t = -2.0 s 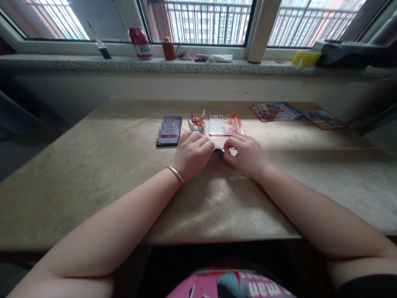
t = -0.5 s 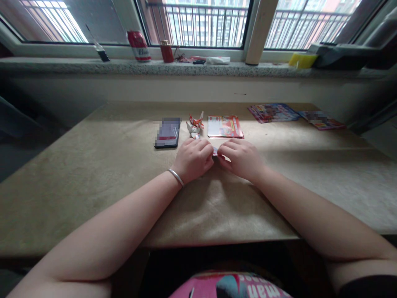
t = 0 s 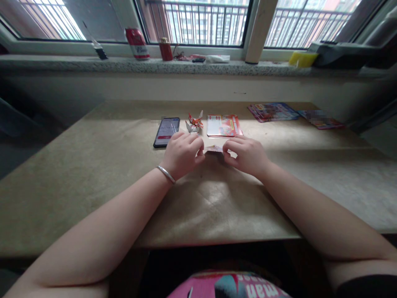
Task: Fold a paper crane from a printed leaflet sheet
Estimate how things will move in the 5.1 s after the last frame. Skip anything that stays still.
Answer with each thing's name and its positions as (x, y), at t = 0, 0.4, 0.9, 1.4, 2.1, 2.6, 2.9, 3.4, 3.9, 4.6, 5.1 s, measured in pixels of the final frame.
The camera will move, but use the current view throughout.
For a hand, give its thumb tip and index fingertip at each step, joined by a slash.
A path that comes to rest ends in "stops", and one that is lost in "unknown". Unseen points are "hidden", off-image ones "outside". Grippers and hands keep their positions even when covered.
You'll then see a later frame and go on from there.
colorful printed leaflet sheet: (214, 149) (217, 147) (214, 151) (215, 150) (221, 153) (220, 149) (220, 149) (220, 147) (218, 157) (219, 161) (221, 160)
left hand: (200, 150)/(200, 151) (189, 143)/(190, 144) (191, 142)/(193, 143) (203, 157)/(202, 151) (203, 156)/(202, 152) (202, 154)/(208, 143) (202, 153)/(210, 146) (205, 154)/(210, 156) (204, 161)/(214, 163) (215, 173)/(217, 154) (212, 180)/(211, 154)
right hand: (227, 152)/(226, 155) (233, 149)/(231, 151) (230, 158)/(228, 160) (225, 157)/(226, 147) (229, 141)/(223, 144) (229, 142)/(225, 144) (230, 142)/(228, 143) (230, 151)/(227, 147) (225, 159)/(221, 156) (222, 169)/(217, 149) (233, 166)/(224, 150)

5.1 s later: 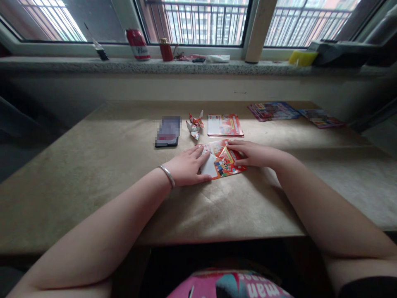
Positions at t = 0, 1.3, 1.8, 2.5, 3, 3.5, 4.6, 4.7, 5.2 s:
colorful printed leaflet sheet: (221, 159) (217, 157) (214, 152) (211, 151) (212, 149) (211, 147) (212, 144) stops
left hand: (212, 179)/(211, 154) (215, 177)/(213, 155) (220, 186)/(221, 164) (214, 170)/(214, 170) (207, 158)/(207, 160) (205, 156)/(203, 158) (206, 160)/(213, 157) stops
right hand: (234, 165)/(224, 149) (231, 165)/(225, 164) (234, 161)/(231, 164) (233, 162)/(229, 165) (230, 160)/(225, 160) (224, 162)/(214, 160) (225, 157)/(220, 153) stops

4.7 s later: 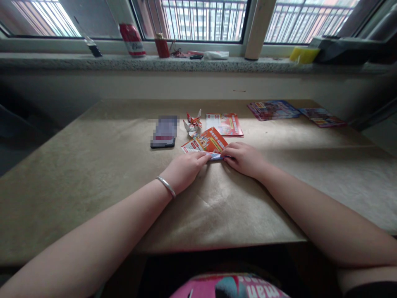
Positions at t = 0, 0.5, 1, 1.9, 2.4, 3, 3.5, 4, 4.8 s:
left hand: (203, 163)/(212, 157) (205, 164)/(213, 160) (204, 164)/(213, 158) (213, 168)/(215, 156) (214, 168)/(217, 156) (217, 169)/(220, 155) stops
right hand: (225, 158)/(220, 157) (223, 158)/(219, 157) (224, 157)/(222, 157) (226, 157)/(223, 158) (226, 157)/(223, 158) (230, 157)/(224, 157) (233, 157)/(230, 158) (235, 156)/(233, 158) (245, 153)/(242, 155)

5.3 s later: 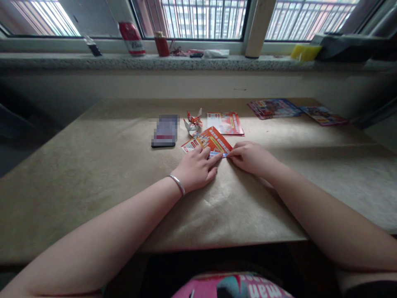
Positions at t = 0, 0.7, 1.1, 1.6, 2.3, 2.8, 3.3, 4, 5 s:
left hand: (218, 168)/(222, 154) (219, 169)/(224, 155) (219, 170)/(223, 156) (212, 168)/(214, 161) (192, 165)/(193, 169) (208, 162)/(209, 159) (208, 157)/(205, 160) (213, 158)/(211, 159) (202, 149)/(199, 151)
right hand: (231, 156)/(226, 158) (229, 158)/(228, 160) (228, 159)/(231, 162) (228, 159)/(231, 162) (229, 159)/(232, 163) (226, 157)/(226, 158) (221, 158)/(220, 159) (220, 158)/(219, 158) (235, 153)/(233, 153)

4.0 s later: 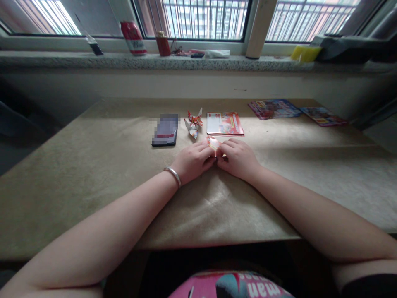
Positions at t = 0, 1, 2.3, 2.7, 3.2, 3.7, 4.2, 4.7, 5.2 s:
left hand: (213, 157)/(211, 159) (203, 148)/(200, 151) (211, 152)/(210, 154) (212, 155)/(212, 156) (206, 152)/(205, 155) (199, 150)/(198, 152) (191, 145)/(190, 147) (205, 156)/(206, 156) (207, 165)/(212, 151)
right hand: (220, 157)/(220, 158) (235, 152)/(234, 152) (223, 153)/(221, 155) (219, 156)/(219, 157) (222, 155)/(222, 157) (230, 154)/(229, 155) (237, 152)/(236, 153) (232, 164)/(231, 165) (232, 154)/(225, 155)

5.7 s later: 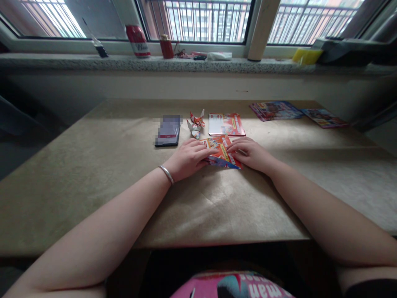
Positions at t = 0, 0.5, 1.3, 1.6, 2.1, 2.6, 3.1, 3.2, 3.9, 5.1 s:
colorful printed leaflet sheet: (221, 153) (223, 163) (219, 160) (216, 161) (216, 161) (218, 162) (218, 159) (219, 158) (221, 153) (230, 150)
left hand: (210, 161)/(216, 155) (212, 166)/(212, 166) (205, 156)/(210, 155) (202, 152)/(204, 151) (207, 156)/(207, 156) (212, 179)/(218, 160) (213, 171)/(219, 160) (214, 174)/(218, 164) (209, 167)/(213, 168) (210, 170)/(216, 164)
right hand: (233, 154)/(227, 155) (228, 164)/(224, 158) (229, 161)/(223, 155) (226, 173)/(220, 163) (227, 168)/(221, 158) (227, 167)/(220, 153) (227, 178)/(218, 158) (225, 176)/(220, 159) (235, 170)/(229, 169) (238, 162)/(237, 162)

